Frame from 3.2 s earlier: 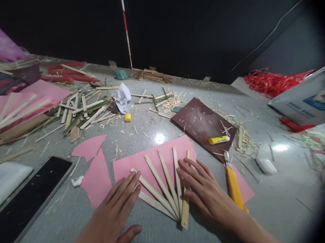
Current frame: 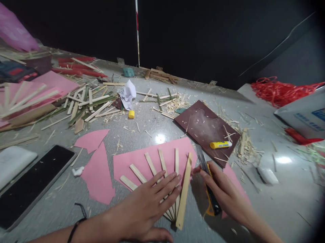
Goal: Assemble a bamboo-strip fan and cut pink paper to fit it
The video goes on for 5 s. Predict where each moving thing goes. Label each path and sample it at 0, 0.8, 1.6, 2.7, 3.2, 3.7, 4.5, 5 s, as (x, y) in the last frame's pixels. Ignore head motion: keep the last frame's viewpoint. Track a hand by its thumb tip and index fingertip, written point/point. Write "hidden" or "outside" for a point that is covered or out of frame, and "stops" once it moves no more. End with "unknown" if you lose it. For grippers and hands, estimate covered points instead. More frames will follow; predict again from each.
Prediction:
yellow utility knife: (210, 185) (207, 185) (155, 160) (125, 161) (123, 161) (122, 165) (120, 163) (121, 162)
left hand: outside/(182, 190) (175, 242)/(184, 193) outside/(183, 193) (146, 241)/(135, 193) (144, 240)/(136, 191) (145, 241)/(136, 192) (128, 209)/(134, 191) (140, 206)/(139, 190)
right hand: (200, 172)/(202, 179) (199, 174)/(199, 178) (157, 163)/(168, 165) (132, 164)/(140, 162) (129, 163)/(136, 161) (129, 164)/(131, 165) (130, 159)/(132, 161) (129, 159)/(134, 159)

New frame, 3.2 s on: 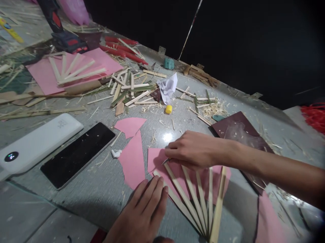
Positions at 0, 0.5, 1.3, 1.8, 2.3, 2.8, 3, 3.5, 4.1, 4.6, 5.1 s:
yellow utility knife: (169, 159) (167, 162) (164, 159) (167, 159) (194, 133) (187, 134) (187, 134) (187, 133) (184, 132) (185, 132) (187, 130)
left hand: outside/(168, 190) outside/(168, 191) (161, 207)/(166, 189) (164, 204)/(166, 189) (161, 203)/(163, 190) unknown
right hand: (169, 161)/(173, 160) (167, 161)/(166, 162) (169, 157)/(168, 159) (171, 156)/(174, 158) (170, 161)/(163, 161) (166, 166)/(156, 166) (164, 169)/(151, 170) (170, 163)/(154, 168) (169, 162)/(154, 166) (169, 160)/(160, 163) (172, 158)/(162, 165)

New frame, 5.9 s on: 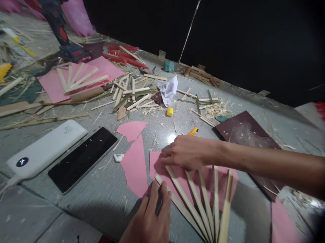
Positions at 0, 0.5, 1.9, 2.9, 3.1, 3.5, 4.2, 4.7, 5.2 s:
yellow utility knife: (193, 132) (195, 132) (201, 131) (205, 130) (206, 130) (208, 131) stops
left hand: (166, 215)/(168, 193) (166, 218)/(173, 193) (176, 229)/(171, 192) (179, 229)/(170, 194) (177, 232)/(170, 194) (175, 229)/(170, 194) (174, 229)/(170, 194) (181, 237)/(168, 195) (171, 215)/(169, 194)
right hand: (179, 161)/(165, 165) (180, 161)/(165, 166) (180, 156)/(169, 159) (182, 155)/(173, 157) (184, 154)/(176, 156) (186, 153)/(179, 156) stops

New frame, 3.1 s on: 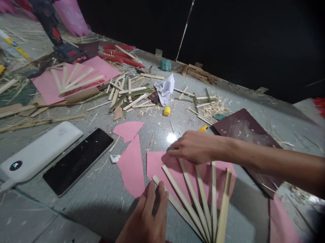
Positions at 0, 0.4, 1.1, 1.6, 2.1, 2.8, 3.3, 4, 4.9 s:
yellow utility knife: (203, 129) (205, 130) (207, 130) (207, 130) (207, 130) (207, 130) (207, 131) (210, 131) (215, 132)
left hand: (175, 232)/(167, 194) (173, 229)/(167, 194) (171, 229)/(168, 194) (178, 237)/(166, 195) (169, 215)/(166, 194) (173, 201)/(171, 171) (168, 202)/(171, 171) stops
right hand: (181, 154)/(173, 156) (183, 153)/(177, 156) (185, 152)/(178, 156) (186, 152)/(179, 155) (185, 152)/(179, 155) (184, 153)/(179, 156) (184, 153)/(179, 156) (185, 153)/(181, 155) (189, 152)/(178, 155)

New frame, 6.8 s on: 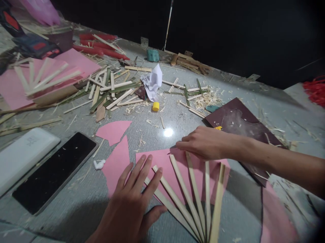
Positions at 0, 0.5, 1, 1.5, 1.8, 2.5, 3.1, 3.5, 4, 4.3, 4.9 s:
yellow utility knife: (218, 128) (222, 130) (225, 131) (229, 132) (232, 133) (236, 134) (240, 135) (242, 137) (246, 139) (249, 139) (252, 142)
right hand: (188, 147)/(183, 151) (192, 148)/(184, 150) (193, 147)/(185, 149) (191, 148)/(186, 150) (192, 149)/(186, 149) (200, 148)/(198, 151) (207, 148)/(197, 150) (210, 149)/(197, 149) (211, 149)/(202, 151) (206, 149)/(202, 152) unknown

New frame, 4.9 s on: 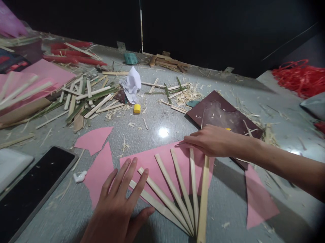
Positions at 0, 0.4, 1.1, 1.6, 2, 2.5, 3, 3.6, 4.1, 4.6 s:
yellow utility knife: (228, 130) (231, 131) (235, 133) (239, 135) (240, 136) (188, 145) (189, 145) (190, 145) (191, 145) (194, 146)
left hand: (149, 202)/(149, 171) (149, 202)/(149, 171) (149, 202)/(149, 171) (148, 200)/(149, 171) (149, 202)/(149, 171) (181, 207)/(180, 168) (189, 190)/(189, 157) stops

